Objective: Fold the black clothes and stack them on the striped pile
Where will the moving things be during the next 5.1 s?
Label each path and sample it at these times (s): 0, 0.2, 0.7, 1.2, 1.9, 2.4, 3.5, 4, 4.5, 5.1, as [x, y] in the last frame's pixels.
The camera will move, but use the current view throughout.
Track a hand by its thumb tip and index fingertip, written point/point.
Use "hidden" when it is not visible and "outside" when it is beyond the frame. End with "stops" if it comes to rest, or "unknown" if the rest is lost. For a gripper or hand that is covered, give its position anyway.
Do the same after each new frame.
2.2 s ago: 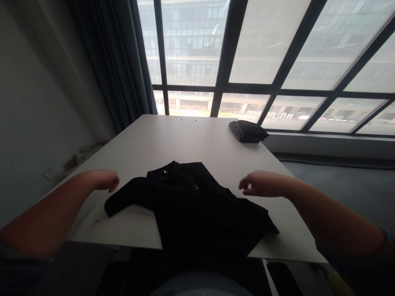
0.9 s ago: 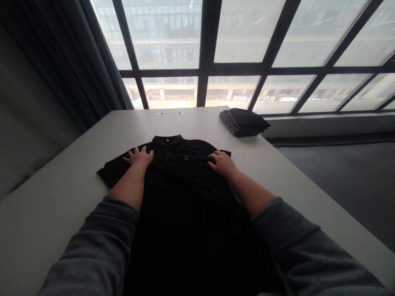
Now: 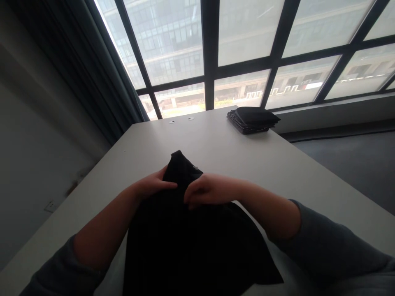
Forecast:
black polo shirt: [188, 234] [188, 240] [184, 253] [196, 247] [192, 252] [186, 245] [131, 161] [116, 138] [111, 164] [113, 162]
left hand: [178, 184]/[183, 165] [167, 203]/[177, 181] [190, 208]/[178, 208] [179, 213]/[186, 216] [192, 220]/[188, 216] [153, 190]/[151, 181] unknown
right hand: [192, 198]/[183, 202] [199, 182]/[189, 163] [191, 218]/[184, 219] [206, 216]/[202, 210] [220, 193]/[224, 196] [220, 197]/[223, 196] [216, 185]/[213, 188] [211, 195]/[209, 198] [207, 196]/[203, 198] [208, 202]/[200, 196]

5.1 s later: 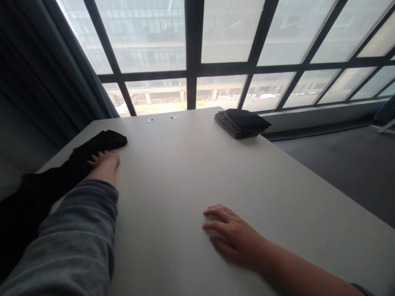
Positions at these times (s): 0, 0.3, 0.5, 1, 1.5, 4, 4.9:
black shorts: [246, 119] [246, 119] [246, 119] [242, 122] [220, 183] [230, 234] [225, 271]
pile of folded striped clothes: [236, 130] [236, 130] [236, 130] [229, 132] [204, 190] stops
left hand: [119, 150]/[113, 149] [124, 161]/[115, 157] [130, 181]/[126, 172] [133, 189]/[130, 179] [203, 218]/[192, 191] [182, 272]/[182, 227] [149, 247]/[155, 238]
right hand: [216, 240]/[203, 231] [213, 181]/[208, 179] [230, 139]/[230, 133] [238, 140]/[234, 134] [222, 232]/[216, 214] [301, 177]/[286, 177] [216, 270]/[195, 242]

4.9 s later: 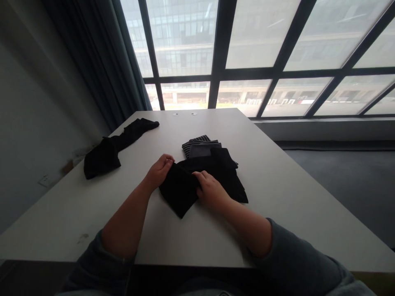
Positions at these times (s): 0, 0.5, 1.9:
left hand: [171, 160]/[173, 163] [173, 168]/[174, 164] [193, 205]/[202, 192]
right hand: [200, 188]/[191, 174] [204, 169]/[206, 169] [196, 194]/[209, 197]

